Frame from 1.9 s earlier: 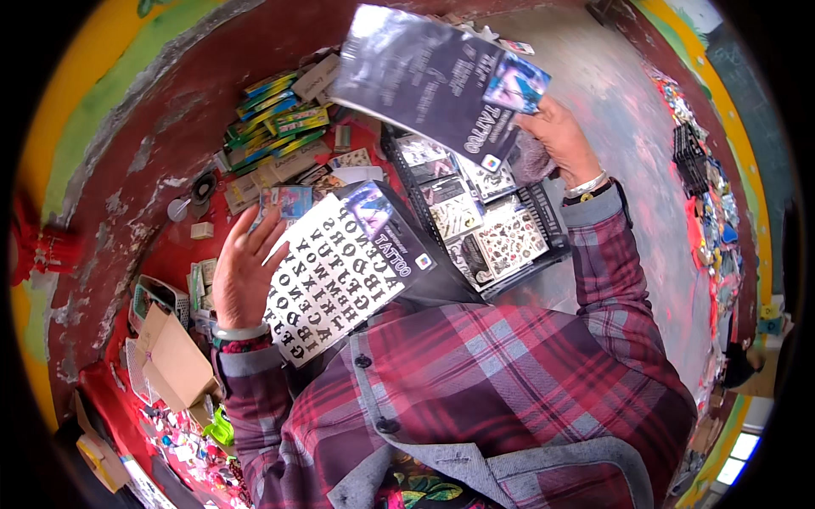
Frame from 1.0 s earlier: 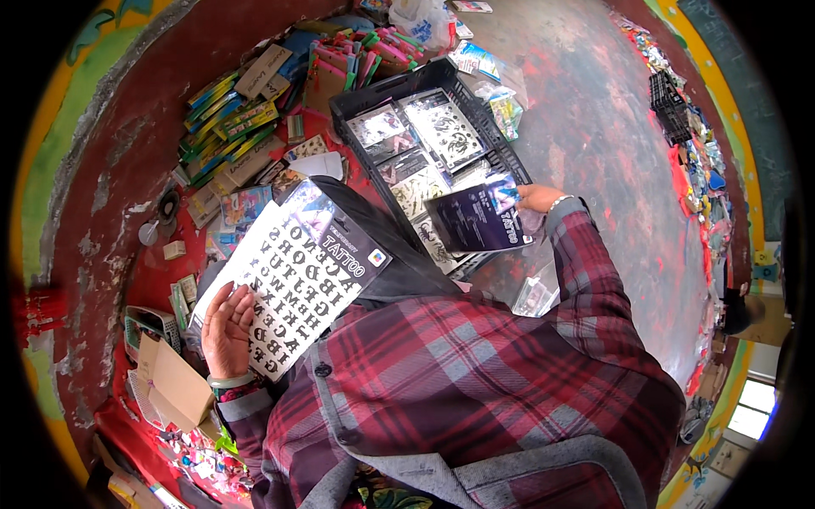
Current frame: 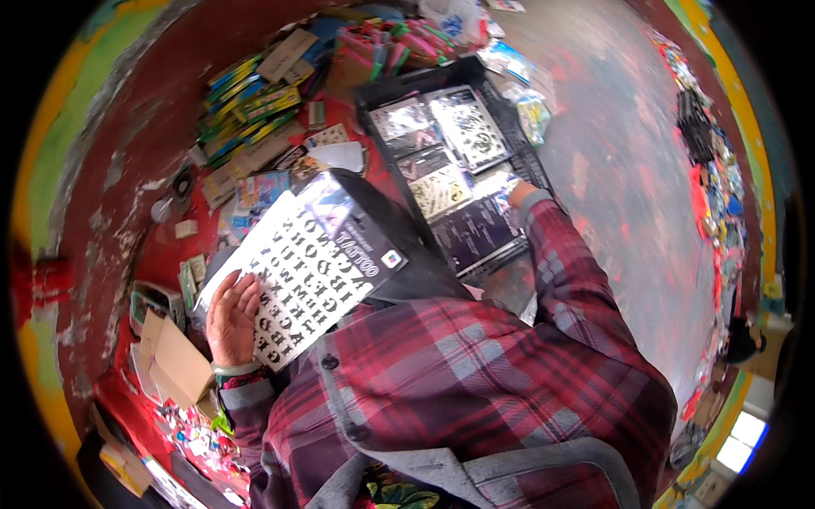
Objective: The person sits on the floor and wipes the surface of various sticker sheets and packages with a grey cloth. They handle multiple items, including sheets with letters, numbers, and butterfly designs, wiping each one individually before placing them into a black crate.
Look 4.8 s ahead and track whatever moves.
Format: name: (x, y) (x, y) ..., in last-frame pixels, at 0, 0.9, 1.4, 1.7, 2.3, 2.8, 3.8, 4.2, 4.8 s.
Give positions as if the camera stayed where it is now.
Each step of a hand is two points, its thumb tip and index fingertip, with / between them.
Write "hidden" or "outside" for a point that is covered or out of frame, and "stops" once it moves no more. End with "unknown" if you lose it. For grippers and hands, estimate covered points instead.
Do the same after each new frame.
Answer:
dark-backed tattoo sticker pack: (478, 230) (429, 285) stops
alphabet tattoo sticker pack: (318, 271) (291, 284) (280, 298) (270, 300) (302, 266) (294, 283) (286, 267) (286, 269) (280, 281)
grey cloth: hidden (402, 233) (406, 229) (404, 195) (266, 262) (302, 190) (345, 232) (341, 206) (286, 272)
left hand: (226, 293)/(235, 272) (242, 331)/(234, 326) (220, 352)/(213, 330) (234, 335)/(235, 307) (224, 305)/(246, 275) (247, 301)/(262, 278) (243, 295)/(263, 272) (240, 299)/(259, 274) (218, 307)/(248, 271)
right hand: (512, 201)/(512, 200) (365, 222)/(374, 217) (365, 212)/(358, 207) (367, 151)/(363, 153) (276, 335)/(246, 312) (315, 211)/(297, 187) (333, 310)/(301, 298) (326, 254)/(300, 225) (309, 276)/(268, 250)

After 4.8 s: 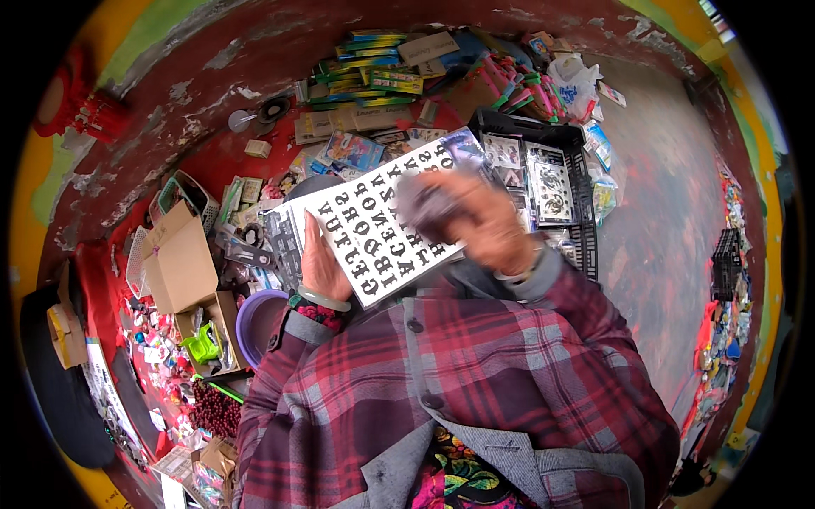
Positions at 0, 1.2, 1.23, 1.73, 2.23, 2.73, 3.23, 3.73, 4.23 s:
alphabet tattoo sticker pack: (393, 219) (390, 206) (391, 203) (403, 189) (417, 191) (419, 216) (419, 216) (436, 202) (422, 221)
grey cloth: (428, 207) (560, 212) (560, 219) (517, 243) (517, 247) (465, 205) (457, 183) (360, 222) (461, 171)
left hand: (308, 212)/(354, 198) (339, 249)/(348, 214) (340, 254)/(348, 218) (340, 251)/(350, 224) (350, 230)/(358, 207) (370, 241)/(375, 214) (370, 255)/(376, 216) (375, 254)/(377, 217) (375, 254)/(382, 221)
right hand: (441, 223)/(428, 180) (579, 156)/(557, 170) (578, 156)/(551, 171) (513, 170)/(510, 202) (507, 192)/(509, 216) (483, 185)/(471, 162) (465, 185)/(463, 161) (375, 215)/(359, 187) (477, 167)/(471, 149)

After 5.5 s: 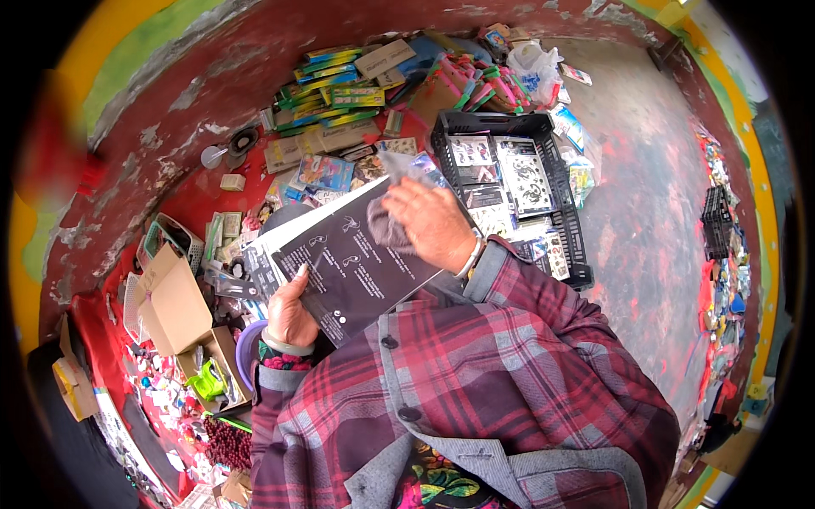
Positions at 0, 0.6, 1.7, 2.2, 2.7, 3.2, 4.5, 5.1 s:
alphabet tattoo sticker pack: (364, 252) (371, 246) (388, 237) (369, 244) (389, 240) (549, 139) (487, 166) (483, 162)
grey cloth: (390, 210) (377, 233) (323, 249) (518, 181) (519, 247) (565, 229) (494, 230) (490, 223)
left hand: (301, 268)/(319, 255) (302, 259)/(323, 246) (289, 248)/(326, 232) (311, 266)/(319, 240) (296, 268)/(307, 240) (289, 260)/(307, 239) (292, 261)/(306, 246) (293, 263)/(307, 248)
right hand: (408, 218)/(393, 199) (410, 232)/(385, 221) (342, 252)/(316, 231) (516, 146)/(505, 147) (489, 218)/(473, 209) (582, 197)/(579, 189) (500, 210)/(499, 201) (497, 203)/(495, 194)

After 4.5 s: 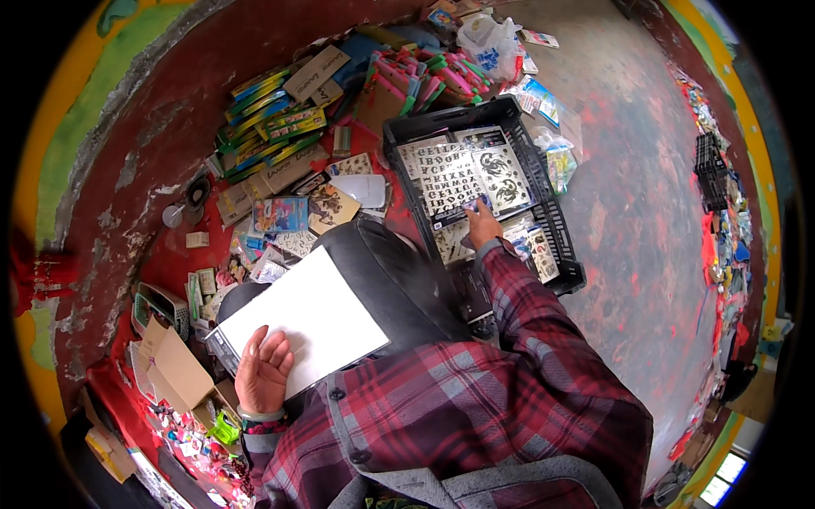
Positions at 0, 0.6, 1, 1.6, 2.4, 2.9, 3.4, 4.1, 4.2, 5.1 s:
alphabet tattoo sticker pack: (446, 178) (440, 174) (427, 183) stops
butterfly tattoo sticker pack: (301, 322) (301, 322) (301, 322) (301, 322) (301, 327) (281, 359) (275, 395) (239, 399) (235, 396) (267, 377)
grey cloth: (469, 239) (463, 233) (459, 248) (466, 215) (264, 332) (242, 357) (240, 346) (282, 310) (291, 301) (251, 357)
left hand: (250, 350)/(262, 327) (251, 352)/(262, 329) (249, 352)/(263, 329) (213, 380)/(218, 368) (239, 362)/(240, 350) (239, 403)/(233, 387) (238, 437)/(230, 425) (214, 449)/(205, 437) (208, 444)/(199, 431) (233, 421)/(228, 410)
right hand: (471, 217)/(469, 206) (468, 209)/(463, 200) (466, 227)/(458, 216) (471, 175)/(456, 176) (234, 292)/(233, 297) (261, 372)/(237, 364) (262, 355)/(240, 346) (273, 289)/(259, 289) (279, 276)/(265, 279) (273, 370)/(262, 370)

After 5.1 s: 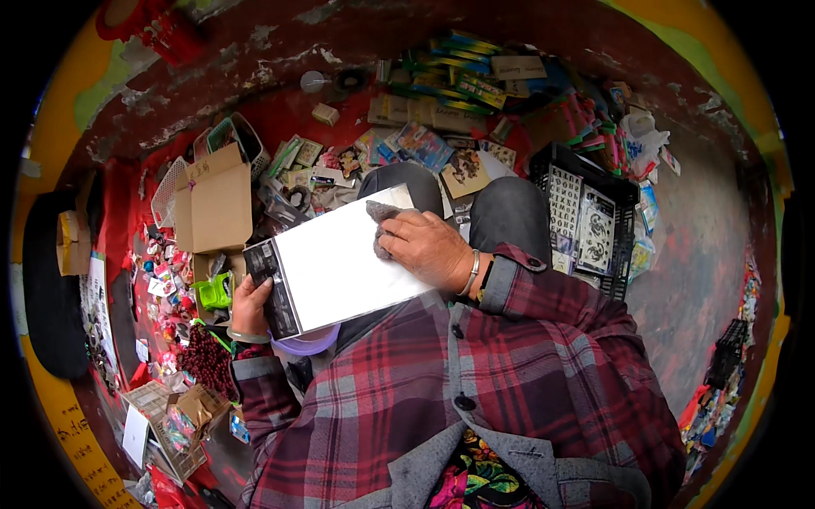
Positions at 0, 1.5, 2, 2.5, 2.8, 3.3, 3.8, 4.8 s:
butterfly tattoo sticker pack: (341, 262) (406, 262) (415, 269) (416, 272) (418, 272) (403, 253) (399, 221) (405, 166)
grey cloth: (385, 225) (475, 228) (488, 235) (484, 229) (484, 231) (512, 198) (518, 197) (531, 210)
left hand: (270, 282)/(272, 267) (434, 219)/(419, 219) (455, 225)/(436, 226) (459, 235)/(446, 232) (458, 237)/(443, 236) (417, 214)/(401, 219) (385, 173)/(383, 170) (263, 218)/(308, 148)
right hand: (395, 251)/(385, 244) (463, 211)/(457, 183) (476, 209)/(472, 189) (473, 209)/(472, 194) (471, 207)/(469, 191) (542, 160)/(525, 154) (551, 150)/(511, 143) (477, 277)/(470, 260)

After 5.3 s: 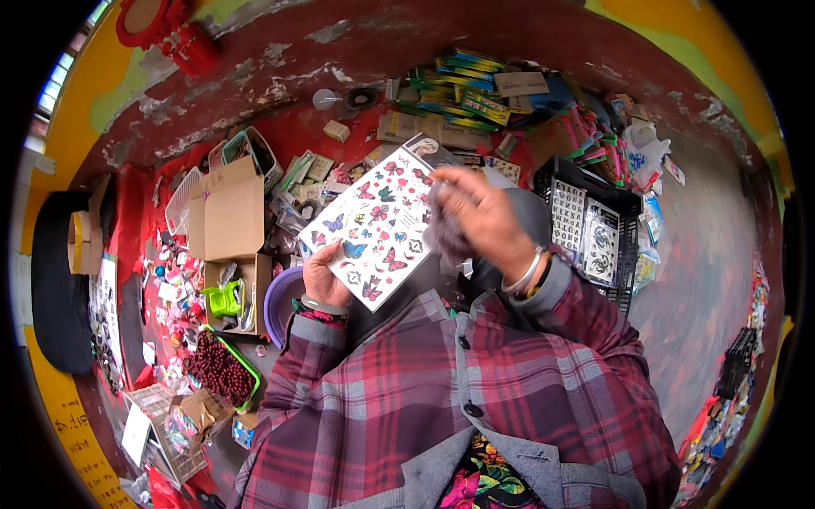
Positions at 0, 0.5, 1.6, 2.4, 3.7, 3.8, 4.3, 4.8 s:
butterfly tattoo sticker pack: (379, 221) (403, 213) (354, 263) (346, 277) (311, 266) (311, 266) (344, 221) (407, 208)
grey cloth: (448, 223) (346, 234) (378, 199) (378, 217) (366, 224) (367, 224) (495, 117) (346, 239)
left hand: (338, 244)/(352, 218) (315, 233)/(339, 223) (289, 283)/(305, 266) (279, 283)/(294, 273) (257, 296)/(264, 278) (254, 297)/(261, 279) (270, 261)/(283, 240) (331, 224)/(354, 220)
right hand: (438, 203)/(428, 183) (348, 289)/(329, 255) (398, 213)/(383, 193) (396, 232)/(379, 216) (388, 250)/(369, 230) (391, 245)/(374, 226) (512, 119)/(512, 92) (360, 290)/(338, 266)

